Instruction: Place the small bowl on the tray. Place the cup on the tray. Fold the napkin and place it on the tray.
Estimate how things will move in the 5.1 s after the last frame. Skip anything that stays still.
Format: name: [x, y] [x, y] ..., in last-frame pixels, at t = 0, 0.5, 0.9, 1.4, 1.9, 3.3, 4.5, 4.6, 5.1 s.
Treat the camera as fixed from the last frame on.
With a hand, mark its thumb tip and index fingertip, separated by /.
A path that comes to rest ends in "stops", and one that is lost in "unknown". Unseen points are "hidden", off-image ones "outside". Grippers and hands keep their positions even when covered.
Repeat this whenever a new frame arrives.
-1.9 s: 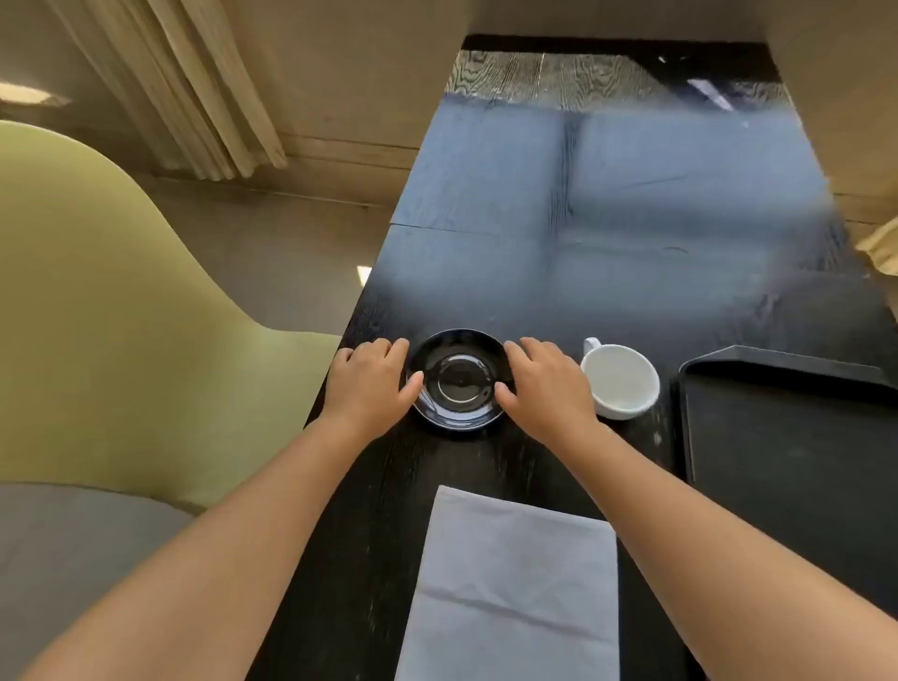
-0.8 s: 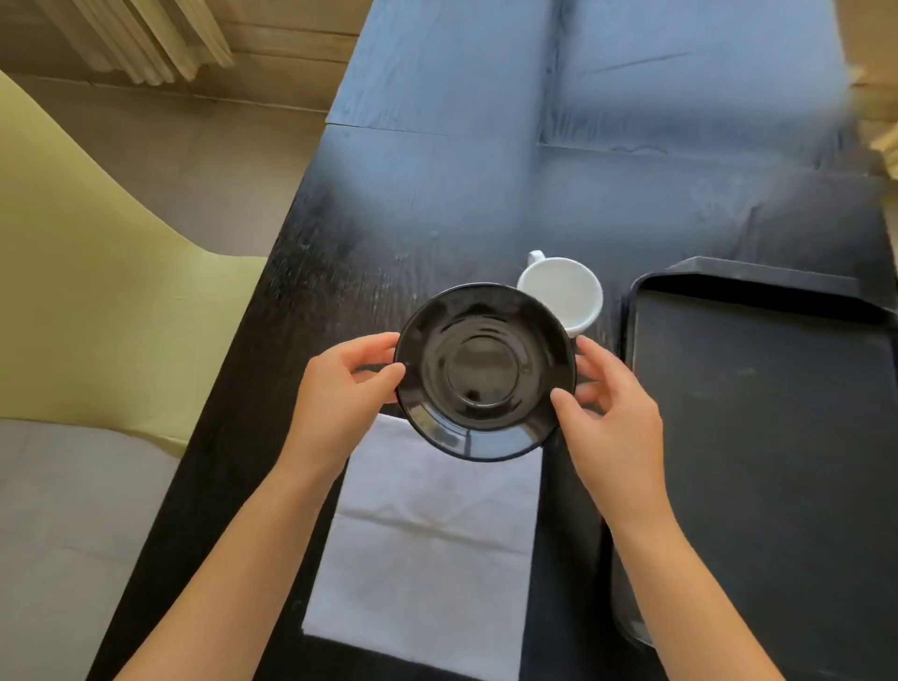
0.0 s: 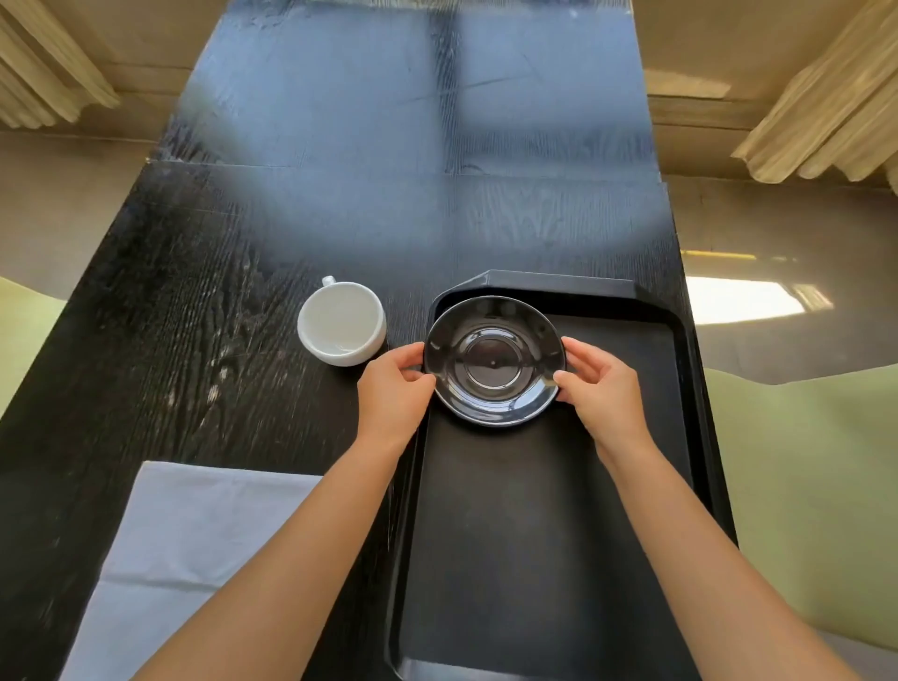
white cup: [341, 323] [341, 323] [341, 323] [341, 323] [344, 338] [440, 628] stops
white cloth napkin: [203, 583] [203, 583] [203, 583] [203, 583] [203, 583] [203, 583] [203, 583] [205, 595] [175, 640]
left hand: [433, 377]/[447, 347] [432, 373]/[447, 364] [425, 362]/[417, 331] [307, 390]/[319, 348] [317, 366]/[314, 371] outside/[389, 669] outside outside outside
right hand: [559, 379]/[559, 339] [558, 383]/[563, 344] [552, 363]/[569, 334] [390, 361]/[366, 340] [384, 358]/[388, 367] outside/[471, 670] outside outside outside

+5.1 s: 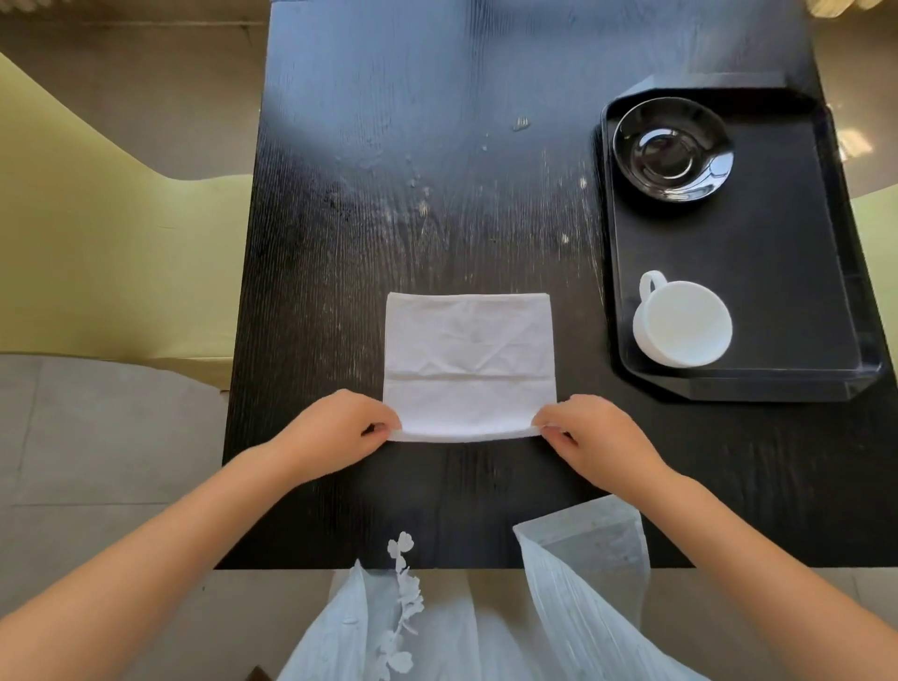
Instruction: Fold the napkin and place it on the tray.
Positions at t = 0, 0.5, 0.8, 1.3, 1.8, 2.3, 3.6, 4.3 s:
white cloth napkin: [470, 369] [469, 338] [469, 338] [469, 340] [474, 340] [469, 339] [686, 269] [815, 249]
left hand: [389, 419]/[403, 416] [391, 295]/[395, 289] [394, 286]/[385, 249] [463, 343]/[456, 307] [424, 341]/[405, 292] [399, 337]/[379, 322] [577, 230]/[584, 213] [794, 202]/[811, 172]
right hand: [549, 423]/[544, 427] [550, 302]/[549, 303] [547, 295]/[552, 271] [477, 339]/[482, 302] [524, 345]/[545, 297] [549, 335]/[565, 318] [807, 294]/[819, 285] [851, 308]/[871, 304]

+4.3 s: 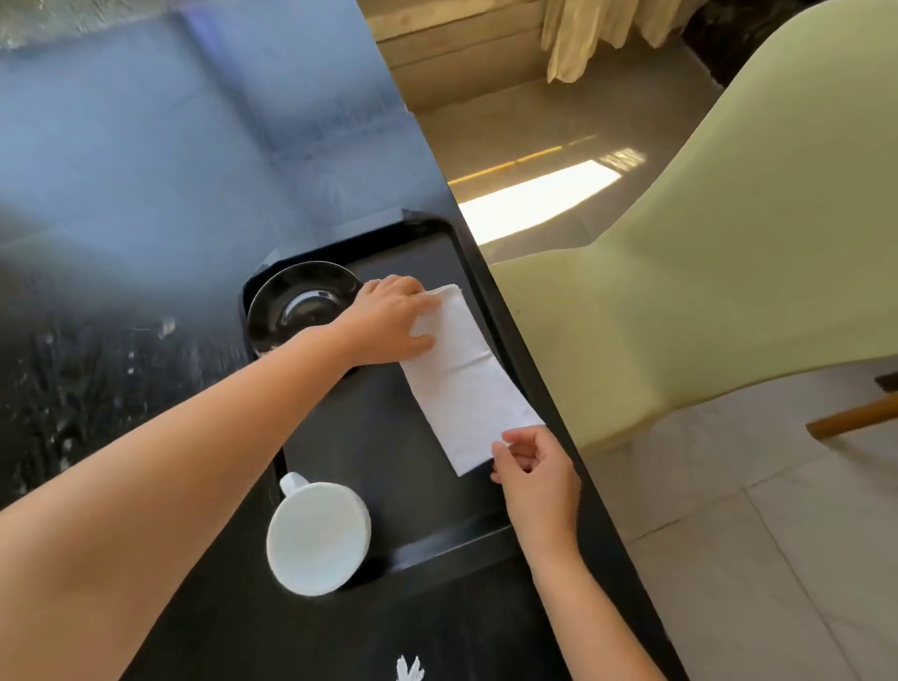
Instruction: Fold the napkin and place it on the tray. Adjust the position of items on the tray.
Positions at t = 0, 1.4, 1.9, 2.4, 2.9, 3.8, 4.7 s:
small black saucer-like bowl: [309, 315] [305, 318] [318, 330] stops
white cup: [319, 538] [319, 538] [319, 538] [319, 538] [326, 532] [354, 437] [356, 452]
white cloth napkin: [463, 376] [445, 359] stops
left hand: [428, 335]/[441, 295] [300, 374]/[308, 340] [317, 401]/[322, 367] [284, 461]/[288, 425] [325, 592]/[327, 589] [325, 499]/[327, 481] [427, 387]/[446, 329]
right hand: [496, 441]/[501, 438] [378, 358]/[352, 326] [379, 367]/[354, 346] [376, 445]/[347, 435] [354, 527]/[368, 535] [383, 455]/[384, 459] [459, 440]/[461, 386]

